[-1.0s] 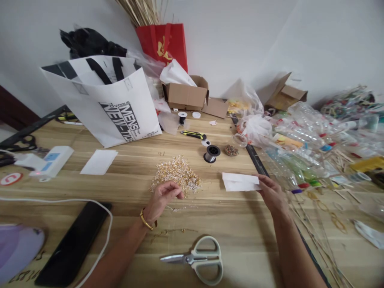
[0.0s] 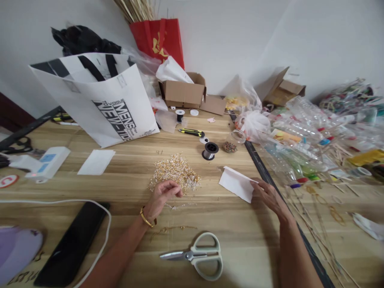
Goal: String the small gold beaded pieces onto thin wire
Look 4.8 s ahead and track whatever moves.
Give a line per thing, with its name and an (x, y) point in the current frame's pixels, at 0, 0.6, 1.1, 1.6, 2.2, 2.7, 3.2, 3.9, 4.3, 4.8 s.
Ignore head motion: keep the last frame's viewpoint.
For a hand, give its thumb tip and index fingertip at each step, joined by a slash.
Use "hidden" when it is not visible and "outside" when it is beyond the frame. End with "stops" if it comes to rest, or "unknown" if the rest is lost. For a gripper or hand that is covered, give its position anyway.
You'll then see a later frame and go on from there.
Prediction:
folded white paper: (237, 184) (237, 184) (239, 188) (236, 190) (233, 165) (235, 168) stops
thin wire with gold beads: hidden hidden hidden hidden hidden (188, 197) (193, 204) (196, 212) (197, 201) (199, 196)
left hand: (181, 188)/(180, 191) (181, 188)/(180, 192) (180, 188)/(180, 192) (180, 187)/(179, 191) (182, 190)/(182, 194) (189, 198)/(188, 201) (192, 203)/(190, 206) (195, 211)/(193, 213) (196, 203)/(194, 205) (197, 197)/(195, 200)
right hand: (252, 184)/(247, 183) (252, 188)/(244, 184) (253, 196)/(242, 190) (241, 206)/(235, 190) (224, 180)/(221, 167) (192, 200)/(186, 199) (197, 208)/(193, 211) (200, 216)/(194, 218) (203, 203)/(200, 207) (204, 199)/(200, 202)

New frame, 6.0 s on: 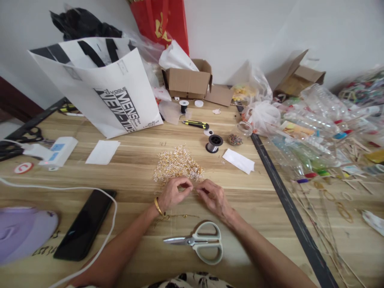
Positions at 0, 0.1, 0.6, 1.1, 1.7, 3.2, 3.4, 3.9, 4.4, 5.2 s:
thin wire with gold beads: (195, 189) (194, 188) (197, 185) (194, 188) (194, 189) (205, 179) (208, 176) stops
left hand: (192, 188)/(192, 191) (191, 187)/(191, 191) (190, 185)/(190, 188) (187, 193)/(186, 195) (187, 193)/(185, 197) (189, 181)/(194, 178) (194, 179)/(202, 175) (192, 182)/(199, 179) (189, 177)/(190, 177) (192, 176)/(190, 178)
right hand: (199, 191)/(196, 193) (199, 191)/(197, 193) (204, 187)/(202, 188) (200, 193)/(198, 194) (199, 193)/(197, 194) (207, 182)/(206, 185) (211, 178)/(211, 180) (211, 177)/(211, 180) (211, 178)/(210, 180) (208, 179)/(208, 181)

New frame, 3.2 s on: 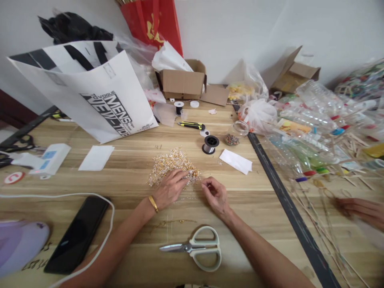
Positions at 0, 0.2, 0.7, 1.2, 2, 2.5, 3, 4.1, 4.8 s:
left hand: (185, 184)/(190, 182) (190, 182)/(198, 177) (188, 185)/(196, 182) (185, 180)/(186, 181) (188, 179)/(187, 181) (190, 181)/(190, 183) (191, 181)/(190, 182) (189, 181)/(191, 184) (185, 189)/(185, 191)

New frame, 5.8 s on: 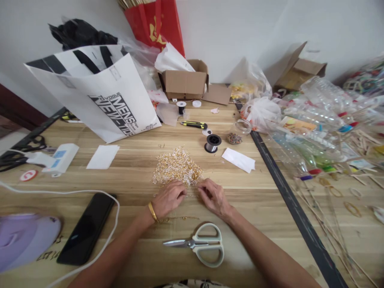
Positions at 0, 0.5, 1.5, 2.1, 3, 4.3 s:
right hand: (200, 190)/(197, 191) (194, 194)/(192, 195) (192, 195)/(190, 196) (192, 196)/(190, 196) (193, 196)/(190, 196) (197, 190)/(192, 189)

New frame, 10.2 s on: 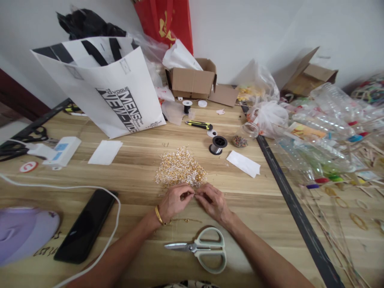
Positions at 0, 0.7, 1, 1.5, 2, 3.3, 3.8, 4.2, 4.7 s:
left hand: (192, 194)/(195, 197) (193, 194)/(195, 197) (193, 193)/(194, 196) (193, 191)/(193, 196) (193, 190)/(193, 195) (193, 190)/(193, 194) (192, 195)/(194, 196) (189, 195)/(191, 197) (186, 196)/(191, 189)

